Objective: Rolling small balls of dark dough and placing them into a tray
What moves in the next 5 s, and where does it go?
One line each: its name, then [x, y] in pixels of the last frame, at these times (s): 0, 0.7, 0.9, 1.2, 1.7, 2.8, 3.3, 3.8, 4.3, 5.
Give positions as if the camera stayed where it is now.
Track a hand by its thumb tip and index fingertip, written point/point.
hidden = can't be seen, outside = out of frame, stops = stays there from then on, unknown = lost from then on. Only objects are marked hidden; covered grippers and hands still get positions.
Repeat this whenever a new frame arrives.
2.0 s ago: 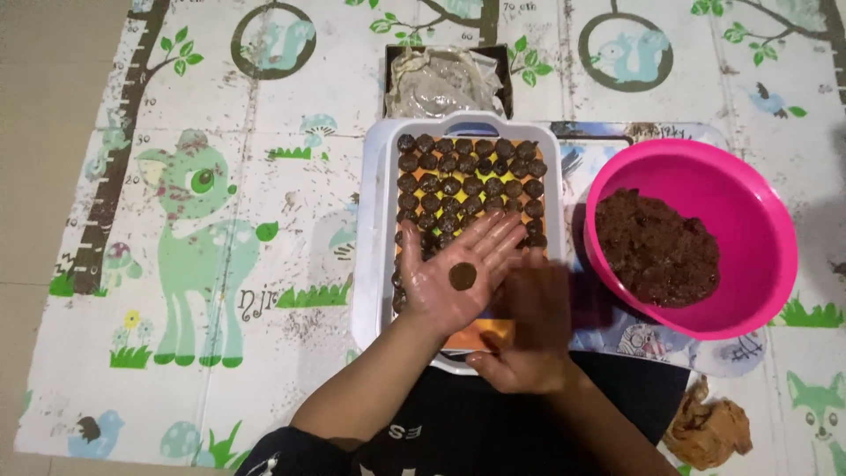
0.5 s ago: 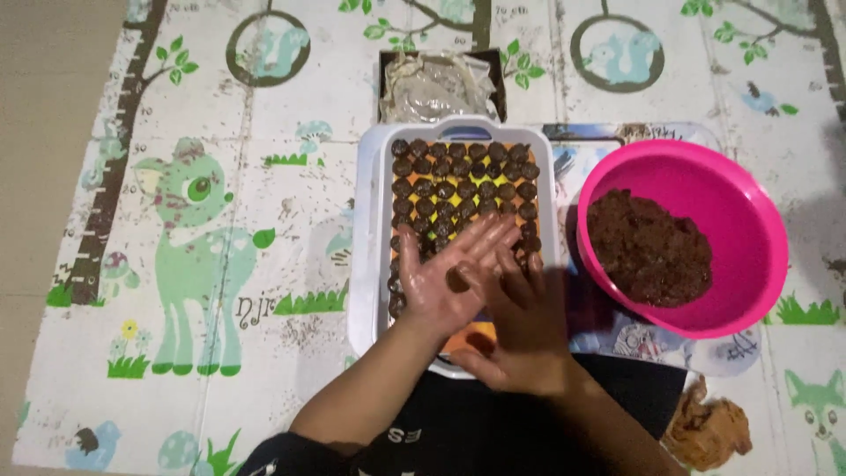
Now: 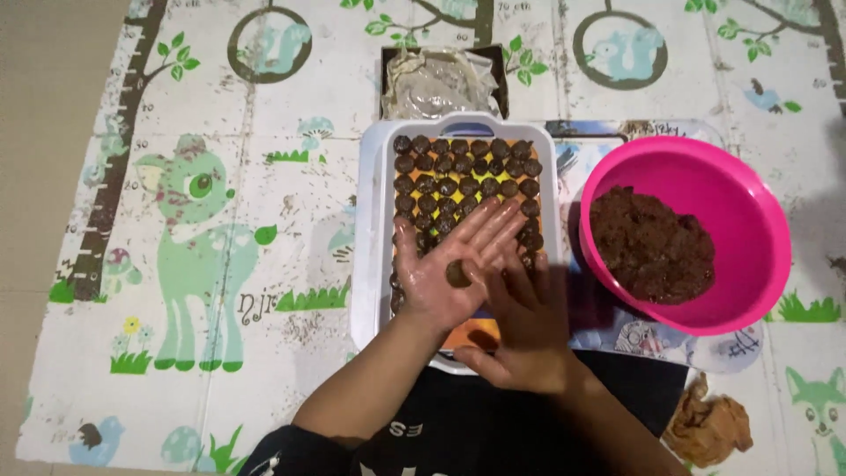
left hand: [398, 217]/[496, 201] [398, 212]/[496, 196] [397, 212]/[497, 196] [407, 211]/[502, 199] [405, 210]/[501, 200] [390, 210]/[491, 188] [395, 209]/[497, 189] [398, 206]/[500, 189] [389, 207]/[489, 181] [390, 206]/[486, 180]
right hand: [455, 350]/[482, 269] [461, 364]/[484, 276] [461, 365]/[488, 266] [456, 361]/[468, 302] [464, 344]/[499, 248] [449, 369]/[466, 276] [450, 352]/[463, 263] [462, 340]/[483, 257] [465, 352]/[488, 262] [473, 356]/[494, 267]

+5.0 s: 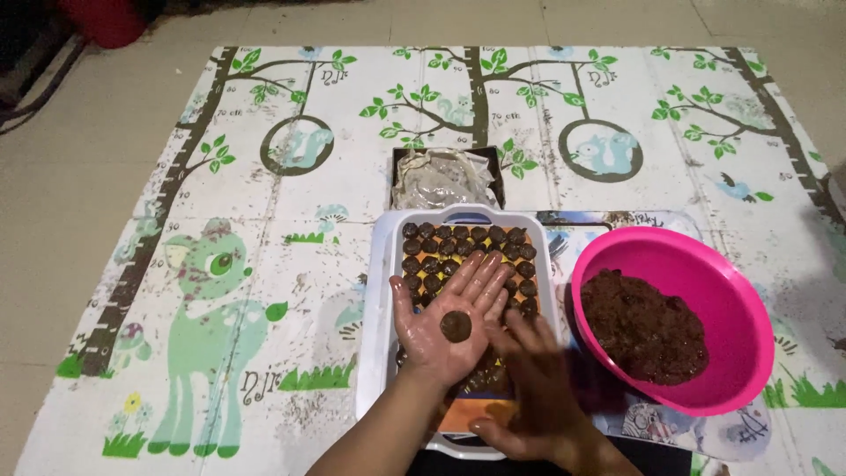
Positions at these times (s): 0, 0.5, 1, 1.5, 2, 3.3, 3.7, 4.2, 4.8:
small dark dough ball: [456, 325] [456, 329] [461, 330] [459, 331] [456, 331] [458, 338] [462, 351] [489, 361] [514, 370]
left hand: [395, 277]/[480, 254] [397, 279]/[481, 256] [397, 276]/[487, 256] [397, 278]/[486, 259] [393, 282]/[483, 260] [404, 284]/[487, 266] [423, 292]/[464, 270] [437, 303]/[454, 280] [378, 300]/[389, 261]
right hand: [473, 423]/[490, 333] [464, 432]/[469, 340] [467, 412]/[473, 318] [461, 405]/[483, 309] [460, 418]/[483, 325] [457, 385]/[482, 308] [454, 367]/[456, 333] [480, 373]/[479, 366] [529, 386]/[528, 371]

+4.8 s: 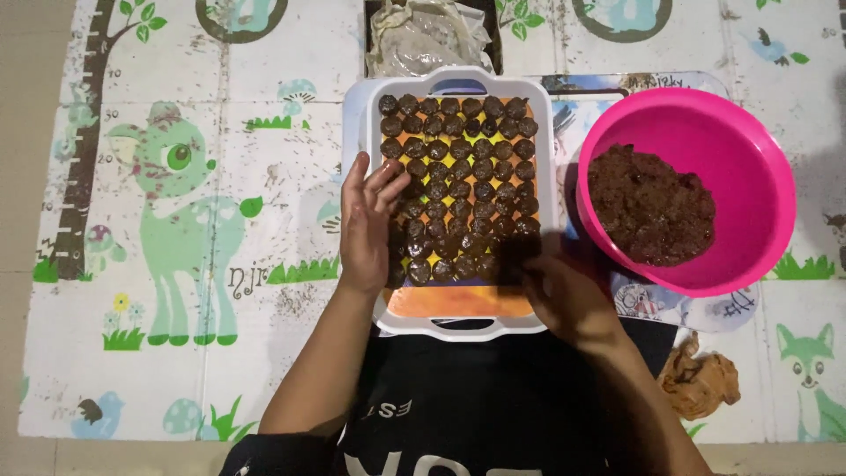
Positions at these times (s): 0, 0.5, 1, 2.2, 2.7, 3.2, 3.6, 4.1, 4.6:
small dark dough ball: hidden hidden hidden hidden hidden hidden [668, 211] [452, 254] hidden
left hand: [354, 202]/[367, 152] [383, 207]/[375, 160] [382, 204]/[372, 161] [299, 195]/[341, 160] [318, 198]/[345, 167] [325, 199]/[350, 170] [348, 201]/[369, 171] [427, 186]/[478, 173] [367, 199]/[421, 202]
right hand: [524, 285]/[524, 270] [519, 277]/[520, 263] [513, 277]/[514, 258] [662, 259]/[679, 234] [691, 242]/[699, 238] [693, 239]/[694, 214] [676, 231]/[673, 215] [455, 268]/[454, 221] [604, 227]/[616, 176]

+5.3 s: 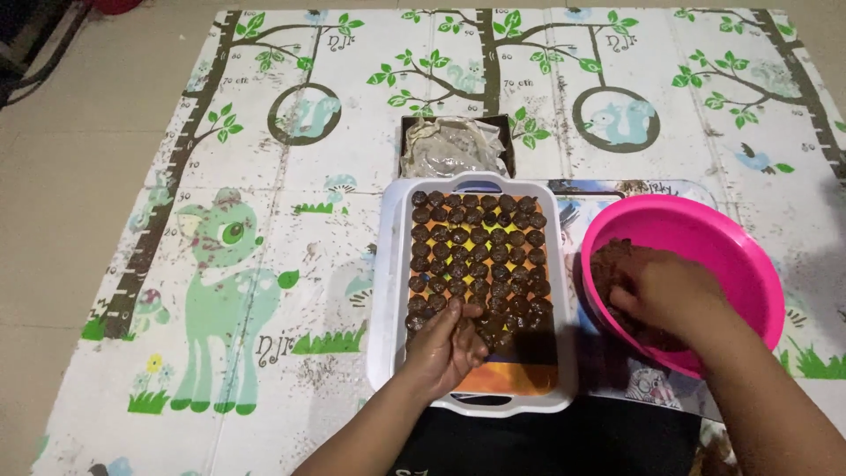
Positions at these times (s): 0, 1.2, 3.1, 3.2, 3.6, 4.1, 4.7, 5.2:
left hand: [451, 301]/[476, 312] [431, 269]/[481, 245] [479, 268]/[518, 244] [467, 260]/[517, 253] [488, 298]/[473, 286] [459, 256]/[516, 256] [447, 241]/[508, 243] [466, 266]/[531, 277]
right hand: [619, 294]/[618, 276] [436, 389]/[443, 290] [477, 352]/[445, 297] [490, 326]/[464, 281] [456, 348]/[471, 247] [448, 363]/[456, 260] [453, 372]/[448, 267] [468, 337]/[483, 244]

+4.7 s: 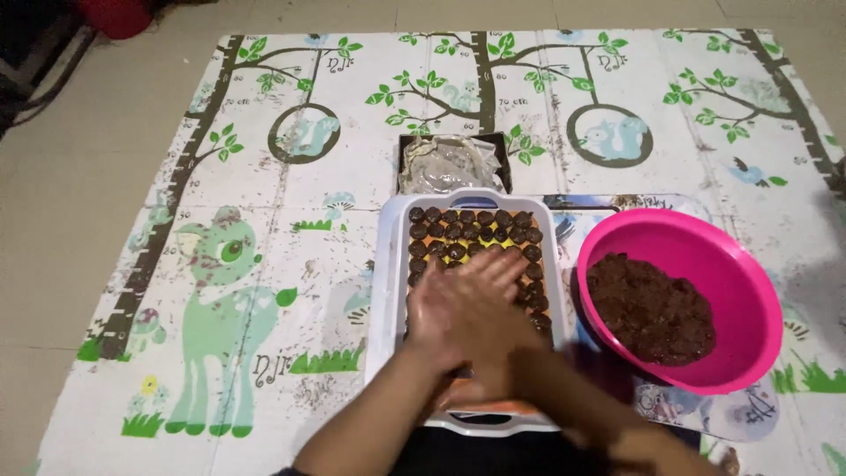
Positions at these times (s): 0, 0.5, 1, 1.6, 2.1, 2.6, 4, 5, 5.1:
left hand: [441, 264]/[501, 266] [460, 289]/[525, 300] [426, 281]/[493, 268] [421, 276]/[496, 264] [451, 274]/[523, 277] [437, 275]/[496, 273] [442, 280]/[500, 268] [428, 287]/[507, 280] [425, 286]/[507, 281]
right hand: [446, 396]/[441, 290] [462, 360]/[475, 266] [445, 414]/[435, 305] [452, 433]/[428, 332] [442, 393]/[468, 271] [458, 413]/[450, 309] [502, 380]/[519, 280] [485, 420]/[499, 335] [470, 418]/[485, 331]

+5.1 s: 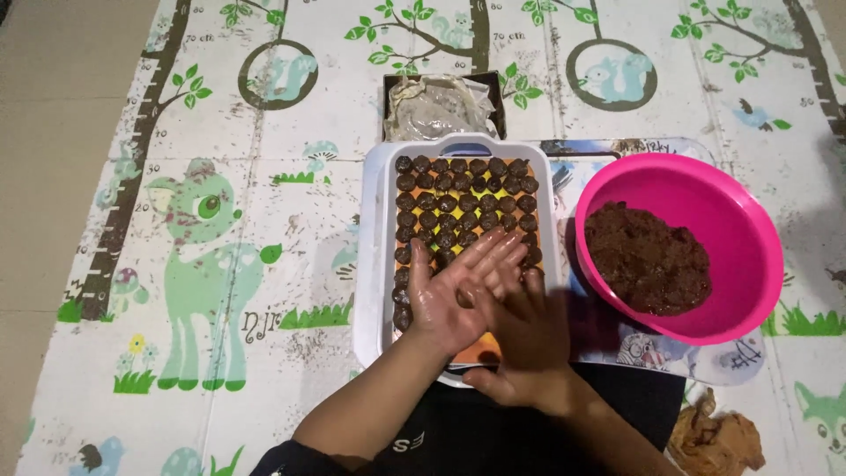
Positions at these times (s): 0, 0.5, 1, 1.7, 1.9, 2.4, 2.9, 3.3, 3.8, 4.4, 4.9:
small dark dough ball: [467, 295] [462, 292] [457, 294] [451, 301] [449, 299] [445, 293] [442, 291] [445, 292] [448, 296] [449, 301] [447, 303]
left hand: [414, 241]/[501, 233] [397, 243]/[489, 225] [395, 242]/[484, 227] [388, 247]/[486, 234] [384, 245]/[484, 228] [373, 245]/[472, 223] [369, 244]/[466, 220] [367, 243]/[470, 217] [380, 247]/[473, 224] [373, 254]/[471, 224] [370, 251]/[473, 225]
right hand: [462, 373]/[477, 286] [457, 379]/[474, 291] [455, 373]/[472, 295] [445, 372]/[453, 290] [458, 375]/[464, 300] [450, 375]/[477, 277] [447, 371]/[463, 282] [447, 380]/[474, 290] [443, 384]/[458, 297] [445, 379]/[477, 290] [447, 383]/[473, 290]

